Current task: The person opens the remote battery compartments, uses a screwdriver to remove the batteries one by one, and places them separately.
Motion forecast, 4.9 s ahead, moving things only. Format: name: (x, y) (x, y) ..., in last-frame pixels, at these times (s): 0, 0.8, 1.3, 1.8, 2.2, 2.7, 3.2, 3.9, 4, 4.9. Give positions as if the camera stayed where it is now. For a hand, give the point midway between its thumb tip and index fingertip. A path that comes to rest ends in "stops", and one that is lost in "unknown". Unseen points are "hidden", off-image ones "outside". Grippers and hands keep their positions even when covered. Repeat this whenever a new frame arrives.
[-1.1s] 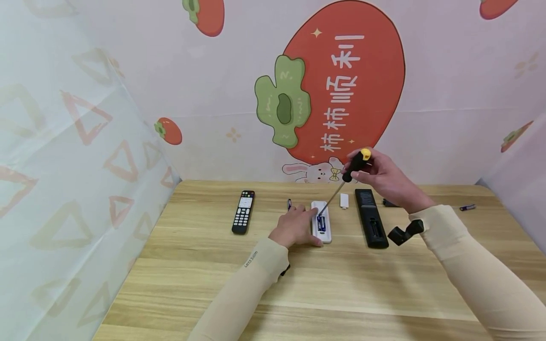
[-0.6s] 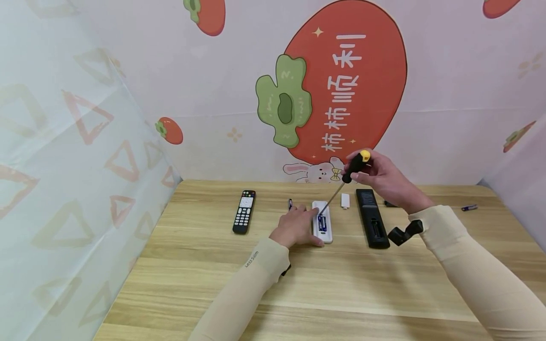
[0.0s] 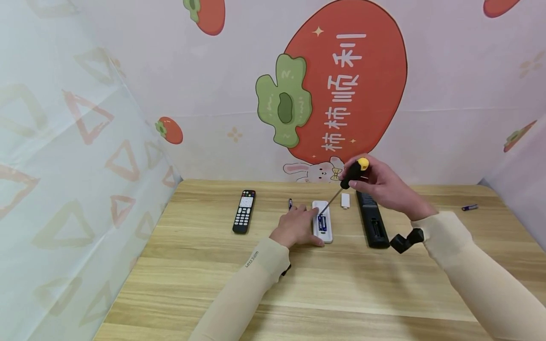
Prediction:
black and yellow screwdriver: (344, 186) (343, 193) (346, 202) (346, 204) (341, 196) (336, 195) (341, 189) (338, 182) (338, 181) (347, 175)
right hand: (344, 176) (342, 185) (348, 199) (348, 202) (338, 191) (331, 195) (338, 179) (335, 169) (335, 169) (344, 159)

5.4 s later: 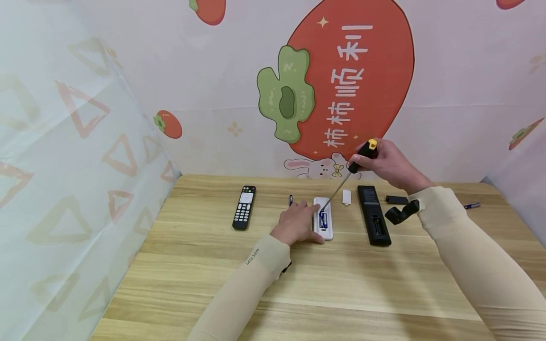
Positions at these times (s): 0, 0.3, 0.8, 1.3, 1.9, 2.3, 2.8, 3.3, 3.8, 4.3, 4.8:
black and yellow screwdriver: (352, 170) (347, 176) (336, 196) (340, 196) (334, 202) (339, 200) (341, 207) (346, 204) (345, 201) (341, 199) (337, 199)
right hand: (349, 156) (345, 165) (332, 198) (338, 194) (330, 203) (334, 201) (338, 208) (346, 205) (344, 201) (340, 199) (332, 201)

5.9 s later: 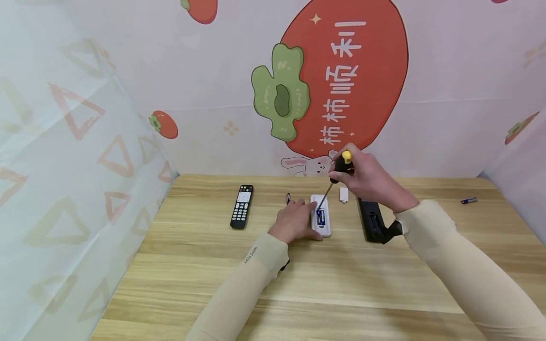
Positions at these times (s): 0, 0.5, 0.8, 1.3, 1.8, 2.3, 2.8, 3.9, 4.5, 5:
black and yellow screwdriver: (334, 181) (335, 175) (338, 172) (347, 174) (346, 174) (345, 179) (345, 180) (343, 180) (339, 177) (336, 178)
right hand: (330, 168) (331, 162) (334, 158) (345, 158) (343, 159) (341, 163) (341, 165) (338, 165) (332, 161) (330, 162)

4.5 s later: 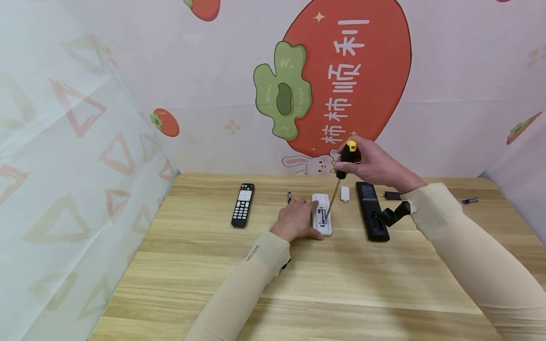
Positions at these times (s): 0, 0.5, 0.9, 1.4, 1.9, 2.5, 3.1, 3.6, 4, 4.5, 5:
black and yellow screwdriver: (340, 176) (338, 177) (336, 177) (337, 176) (341, 173) (339, 191) (338, 208) (339, 223) (345, 189) (349, 181) (342, 189)
right hand: (334, 160) (331, 161) (330, 162) (330, 161) (335, 158) (334, 181) (333, 208) (333, 225) (341, 177) (345, 166) (337, 177)

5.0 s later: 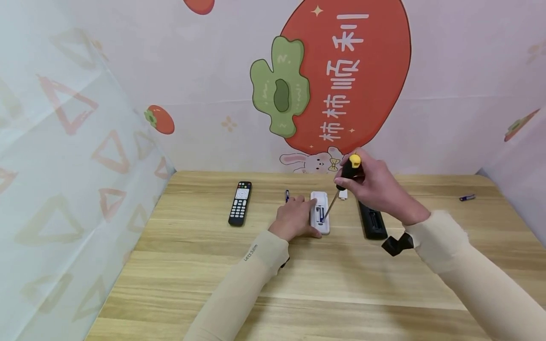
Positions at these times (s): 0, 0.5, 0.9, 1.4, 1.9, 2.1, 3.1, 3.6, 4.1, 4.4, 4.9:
black and yellow screwdriver: (340, 188) (337, 192) (335, 201) (344, 194) (349, 188) (353, 195) (362, 195) (366, 191) (376, 188) (381, 182) (395, 176)
blue battery: (321, 214) (321, 214) (321, 214) (321, 214) (322, 214) (321, 214) (344, 216) stops
right hand: (335, 175) (331, 182) (330, 196) (342, 185) (348, 176) (353, 185) (365, 192) (368, 187) (374, 175) (380, 168) (390, 158)

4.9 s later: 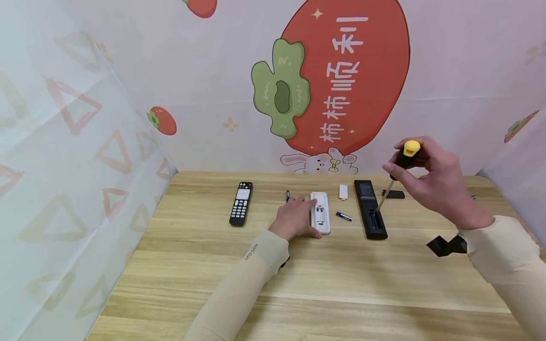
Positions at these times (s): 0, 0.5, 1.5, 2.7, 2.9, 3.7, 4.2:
black and yellow screwdriver: (394, 176) (409, 174) (428, 183) (447, 202) (446, 204) (444, 208) (442, 211)
right hand: (389, 158) (395, 157) (408, 167) (431, 183) (431, 184) (432, 192) (430, 195)

